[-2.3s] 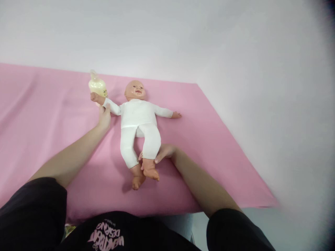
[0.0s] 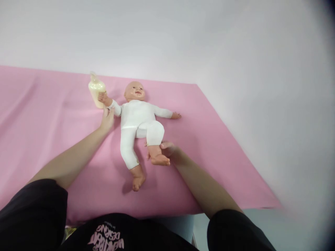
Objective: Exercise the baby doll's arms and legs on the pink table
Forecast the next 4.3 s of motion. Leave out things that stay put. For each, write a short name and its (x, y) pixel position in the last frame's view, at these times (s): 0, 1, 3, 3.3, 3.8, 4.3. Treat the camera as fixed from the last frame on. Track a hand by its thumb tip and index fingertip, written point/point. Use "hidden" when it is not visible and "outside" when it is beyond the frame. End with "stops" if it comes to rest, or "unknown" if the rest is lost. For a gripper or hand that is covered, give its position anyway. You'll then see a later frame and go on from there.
left hand: (113, 106)/(111, 98) (121, 112)/(117, 102) unknown
right hand: (156, 147)/(144, 149) (160, 140)/(148, 148) (159, 162)/(143, 162) (162, 155)/(148, 160) (157, 129)/(148, 136) (156, 130)/(147, 136)

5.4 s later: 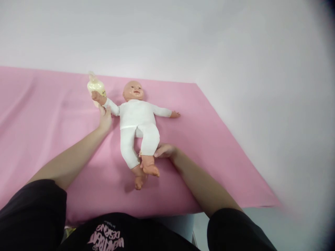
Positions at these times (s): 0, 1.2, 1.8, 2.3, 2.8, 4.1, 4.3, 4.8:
left hand: (108, 105)/(104, 99) (128, 119)/(132, 111) (121, 113)/(120, 103) (112, 106)/(109, 99) (115, 108)/(112, 99) (126, 116)/(127, 107) (123, 113)/(123, 106) (116, 108)/(114, 99)
right hand: (152, 155)/(143, 154) (154, 127)/(149, 135) (156, 136)/(145, 142) (152, 151)/(148, 154) (154, 149)/(147, 152) (152, 130)/(148, 137) (152, 134)/(144, 143) (154, 157)/(141, 157)

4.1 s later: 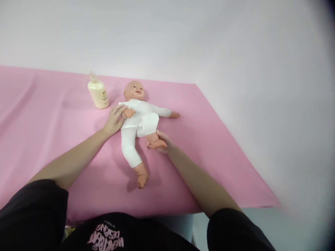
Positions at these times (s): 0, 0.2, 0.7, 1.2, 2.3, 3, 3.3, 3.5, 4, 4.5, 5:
left hand: (126, 117)/(128, 107) (123, 113)/(123, 106) (116, 108)/(114, 99) (117, 109)/(116, 100) (122, 113)/(123, 105) (112, 107)/(108, 97) (115, 107)/(111, 98) (119, 112)/(120, 103) (127, 118)/(130, 110) (112, 106)/(109, 100) (105, 103)/(103, 98)
right hand: (153, 130)/(148, 137) (152, 134)/(144, 143) (155, 157)/(141, 157) (157, 153)/(142, 152) (154, 137)/(145, 140) (157, 161)/(140, 159) (159, 161)/(142, 159) (161, 145)/(145, 148) (161, 124)/(151, 130) (159, 141)/(144, 144) (161, 163)/(142, 158)

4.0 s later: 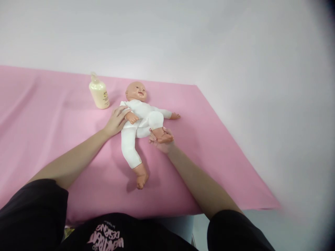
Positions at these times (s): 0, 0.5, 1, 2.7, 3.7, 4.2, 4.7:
left hand: (128, 119)/(131, 110) (113, 106)/(109, 100) (105, 103)/(104, 98) unknown
right hand: (161, 125)/(151, 130) (159, 141)/(144, 145) (161, 163)/(142, 158) (156, 159)/(141, 154) (156, 128)/(149, 133) (157, 139)/(145, 143) (154, 153)/(142, 153)

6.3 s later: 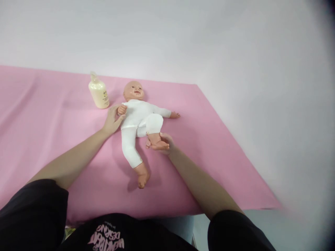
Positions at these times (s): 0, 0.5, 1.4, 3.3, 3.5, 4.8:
left hand: (125, 115)/(123, 108) (114, 107)/(111, 98) (128, 119)/(128, 109) (108, 104)/(106, 98) (120, 111)/(119, 103) (105, 103)/(105, 99)
right hand: (158, 132)/(147, 137) (155, 149)/(142, 150) (154, 136)/(146, 142) (156, 152)/(142, 153) (157, 137)/(146, 141) (156, 155)/(144, 154)

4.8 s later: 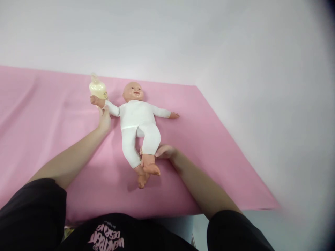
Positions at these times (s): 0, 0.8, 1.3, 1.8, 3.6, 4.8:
left hand: (106, 104)/(105, 100) (112, 110)/(117, 109) (123, 133)/(130, 134) (133, 162)/(142, 161) unknown
right hand: (155, 155)/(144, 155) (156, 152)/(142, 159) (151, 149)/(143, 159) (153, 154)/(147, 152) (169, 111)/(171, 107) (154, 117)/(159, 106)

